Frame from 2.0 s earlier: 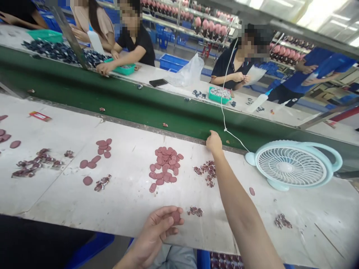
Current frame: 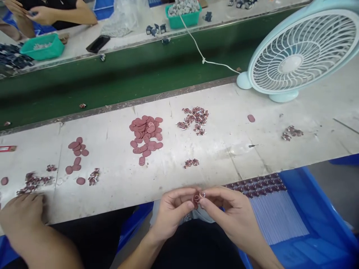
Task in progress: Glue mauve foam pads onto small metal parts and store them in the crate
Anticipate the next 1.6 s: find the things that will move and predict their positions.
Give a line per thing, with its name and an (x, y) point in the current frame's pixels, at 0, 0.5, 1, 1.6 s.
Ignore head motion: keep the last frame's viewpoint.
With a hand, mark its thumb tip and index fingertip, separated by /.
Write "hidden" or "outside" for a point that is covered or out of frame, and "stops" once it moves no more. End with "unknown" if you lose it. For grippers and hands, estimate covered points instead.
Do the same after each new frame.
mauve oval foam pad: (196, 199) (201, 199) (203, 198) (272, 208)
small metal part: (200, 197) (203, 196) (204, 195) (274, 206)
left hand: (193, 203)/(194, 191) (199, 202)/(201, 207) (200, 202)/(202, 206) (145, 163)/(139, 160)
right hand: (198, 204)/(198, 196) (206, 203)/(202, 193) (207, 201)/(204, 194) (278, 208)/(278, 204)

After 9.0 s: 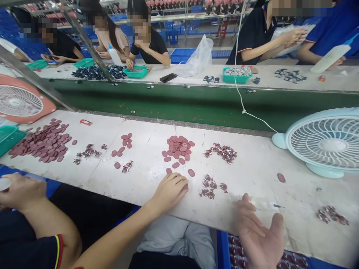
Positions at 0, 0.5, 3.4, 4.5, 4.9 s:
clear glue bottle: (259, 204) (268, 216) (268, 252) (268, 217) (268, 209)
mauve oval foam pad: hidden (187, 190) (218, 225) (184, 202) (182, 194)
small metal part: hidden hidden (179, 125) (186, 133) (188, 136)
left hand: (186, 190)/(190, 185) (196, 196)/(200, 194) (216, 224)/(221, 218) (181, 203)/(182, 195) (180, 195)/(182, 189)
right hand: (274, 214)/(250, 196) (276, 212)/(263, 206) (265, 240)/(260, 231) (174, 112)/(177, 110) (188, 140)/(189, 137)

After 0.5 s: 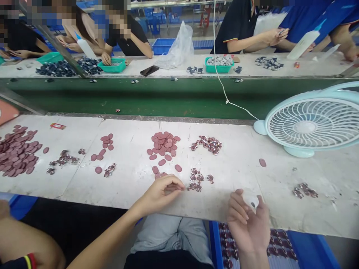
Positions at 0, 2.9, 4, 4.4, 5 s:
clear glue bottle: (249, 200) (247, 235) (249, 201) (250, 194) (250, 194)
mauve oval foam pad: (171, 187) (202, 216) (167, 199) (165, 192) (197, 219)
small metal part: hidden (156, 120) (164, 128) (167, 130) (193, 214)
left hand: (180, 191)/(184, 189) (200, 216)/(206, 209) (163, 201)/(165, 192) (163, 192)/(166, 186) (193, 221)/(194, 213)
right hand: (255, 196)/(244, 191) (243, 225)/(240, 216) (154, 107)/(158, 104) (169, 134)/(170, 132) (201, 225)/(199, 216)

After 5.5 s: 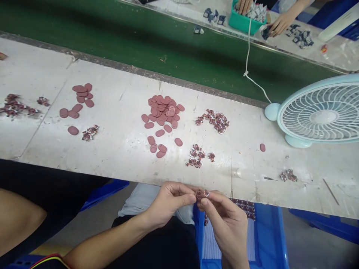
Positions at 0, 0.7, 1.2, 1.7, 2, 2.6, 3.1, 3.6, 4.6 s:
clear glue bottle: (248, 175) (248, 175) (248, 175) (248, 175) (248, 175) (255, 177) (250, 220) (246, 219) (248, 223)
mauve oval foam pad: (200, 197) (228, 209) (243, 236) (215, 227) (216, 226) hidden hidden hidden hidden
small metal part: (203, 195) (237, 211) (250, 236) (220, 226) (220, 225) hidden hidden hidden hidden
mauve oval foam pad: (160, 155) (160, 155) (165, 160) (171, 166) (170, 174) (198, 200) (205, 199) (205, 197) (204, 195)
left hand: (197, 197)/(198, 199) (175, 179)/(179, 174) (170, 156)/(170, 152) (183, 177)/(184, 171) (182, 179)/(184, 169) (204, 200)/(209, 194) (206, 198)/(211, 191) (205, 197)/(210, 189) (204, 195)/(208, 187)
right hand: (202, 202)/(202, 194) (235, 212)/(237, 207) (246, 236)/(243, 232) (215, 227)/(216, 225) (213, 223)/(214, 223) (275, 179)/(255, 170) (242, 211)/(239, 200) (232, 208)/(234, 199) (237, 211)/(236, 200)

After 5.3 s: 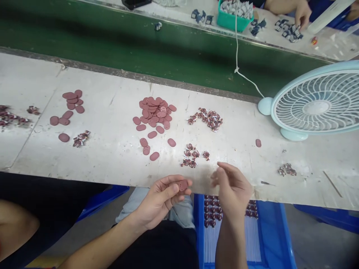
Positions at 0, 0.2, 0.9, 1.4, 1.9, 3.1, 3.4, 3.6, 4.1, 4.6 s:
clear glue bottle: (250, 180) (250, 180) (250, 180) (250, 180) (250, 180) (250, 180) (250, 180) (250, 180) (247, 178) (248, 206)
mauve oval foam pad: (182, 185) (179, 184) (190, 191) (189, 191) (191, 190) (223, 228) (221, 226) (227, 226) hidden hidden
small metal part: (206, 155) (204, 154) (194, 190) (193, 189) (194, 189) (223, 226) (220, 224) (226, 224) hidden hidden
mauve oval foam pad: (172, 143) (172, 143) (172, 143) (172, 143) (172, 143) (172, 145) (168, 158) (161, 165) (187, 197) (193, 201)
left hand: (180, 184)/(184, 179) (177, 184)/(181, 178) (187, 195)/(189, 184) (188, 193)/(186, 196) (190, 195)/(189, 200) (180, 155)/(179, 144) (176, 162)/(180, 155) (169, 166)/(170, 160) (187, 196)/(193, 189) (195, 211)/(199, 190)
right hand: (223, 170)/(218, 163) (209, 162)/(201, 153) (196, 195)/(193, 186) (194, 196)/(191, 189) (195, 194)/(194, 189) (222, 228)/(222, 226) (221, 225)/(222, 224) (232, 226)/(232, 227) (265, 179)/(251, 171) (247, 205)/(232, 195)

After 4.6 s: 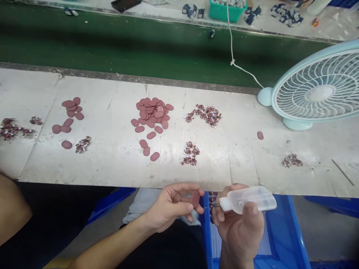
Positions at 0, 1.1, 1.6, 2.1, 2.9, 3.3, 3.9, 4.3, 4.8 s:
clear glue bottle: (250, 200) hidden (242, 210) (240, 187) (237, 165) stops
mauve oval foam pad: (195, 199) (197, 197) (196, 198) (195, 197) (171, 183) (179, 189) (188, 196) (190, 195) (212, 200)
small metal part: hidden hidden hidden hidden (191, 158) (204, 187) (192, 193) (193, 193) (218, 199)
left hand: (197, 208)/(200, 187) (199, 206)/(200, 191) (197, 205)/(199, 190) (197, 203)/(197, 189) (167, 183)/(171, 177) (177, 191)/(179, 183) (187, 201)/(186, 201) (187, 199)/(187, 202) (176, 186)/(181, 178)

